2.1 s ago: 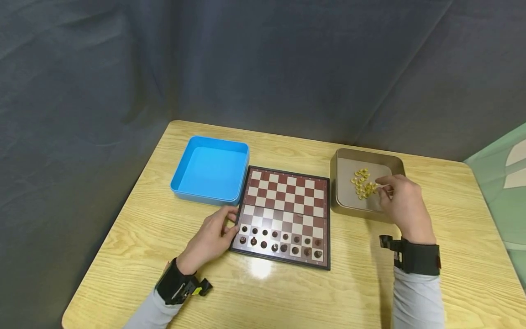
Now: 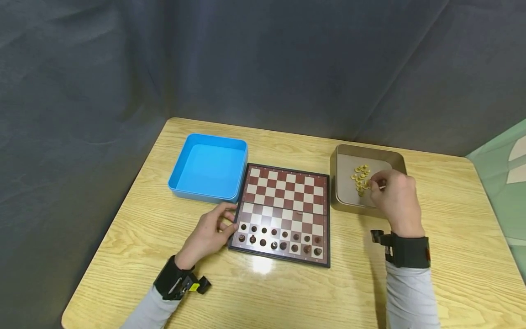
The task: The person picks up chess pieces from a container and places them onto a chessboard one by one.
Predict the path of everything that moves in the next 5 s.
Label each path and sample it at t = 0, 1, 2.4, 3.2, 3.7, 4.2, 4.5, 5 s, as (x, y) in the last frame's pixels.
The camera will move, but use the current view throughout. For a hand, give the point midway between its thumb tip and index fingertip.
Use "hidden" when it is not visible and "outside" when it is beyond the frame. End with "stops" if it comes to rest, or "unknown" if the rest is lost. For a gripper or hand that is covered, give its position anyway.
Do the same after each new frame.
gold chess rook: (368, 184) (328, 178) (319, 182) stops
right hand: (379, 183) (339, 175) (328, 179) (326, 179) (339, 173) (368, 173) (373, 183) (371, 192)

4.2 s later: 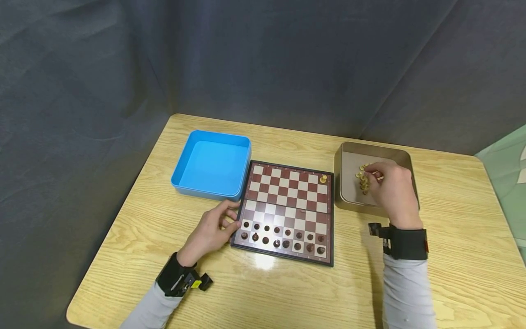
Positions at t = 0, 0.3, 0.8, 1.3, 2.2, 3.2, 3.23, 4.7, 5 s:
gold chess pawn: hidden hidden hidden (366, 191) (364, 178) (328, 183) (328, 183) (322, 188) (322, 188)
right hand: (373, 172) (378, 181) (376, 191) (375, 192) (373, 180) (337, 181) (336, 182) (329, 186) (328, 186)

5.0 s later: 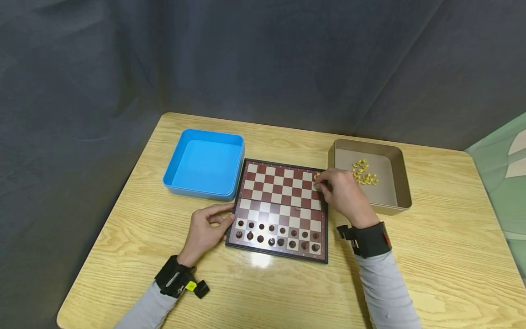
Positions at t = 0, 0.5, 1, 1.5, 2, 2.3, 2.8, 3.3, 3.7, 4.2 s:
right hand: (322, 184) (322, 185) (327, 179) (355, 171) (384, 168) (383, 171) (376, 178) (376, 177) (377, 174) (378, 174)

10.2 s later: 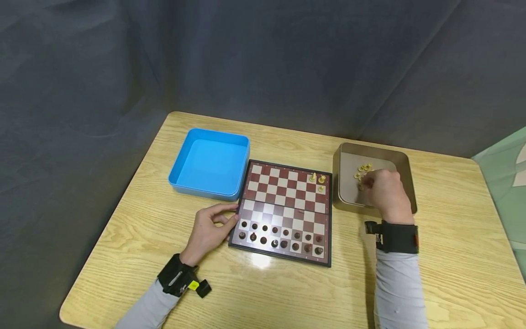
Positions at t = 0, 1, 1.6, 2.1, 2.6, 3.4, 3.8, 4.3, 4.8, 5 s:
gold chess pawn: hidden hidden (357, 177) (340, 173) (327, 175) (313, 182) (312, 185) stops
right hand: (371, 186) (367, 188) (367, 181) (351, 171) (338, 174) (321, 182) (320, 184) stops

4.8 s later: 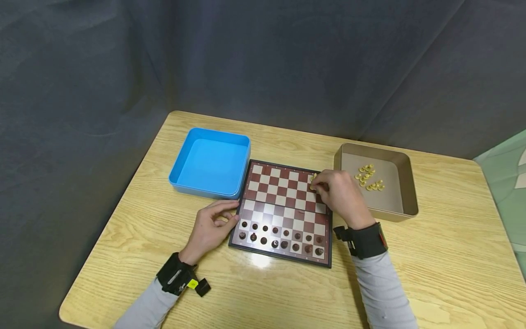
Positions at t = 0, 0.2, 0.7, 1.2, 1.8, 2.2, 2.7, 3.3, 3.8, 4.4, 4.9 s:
right hand: (319, 186) (319, 186) (319, 186) (324, 183) (348, 176) (365, 178) (379, 187) (380, 189) (378, 188) (377, 189) (374, 186)

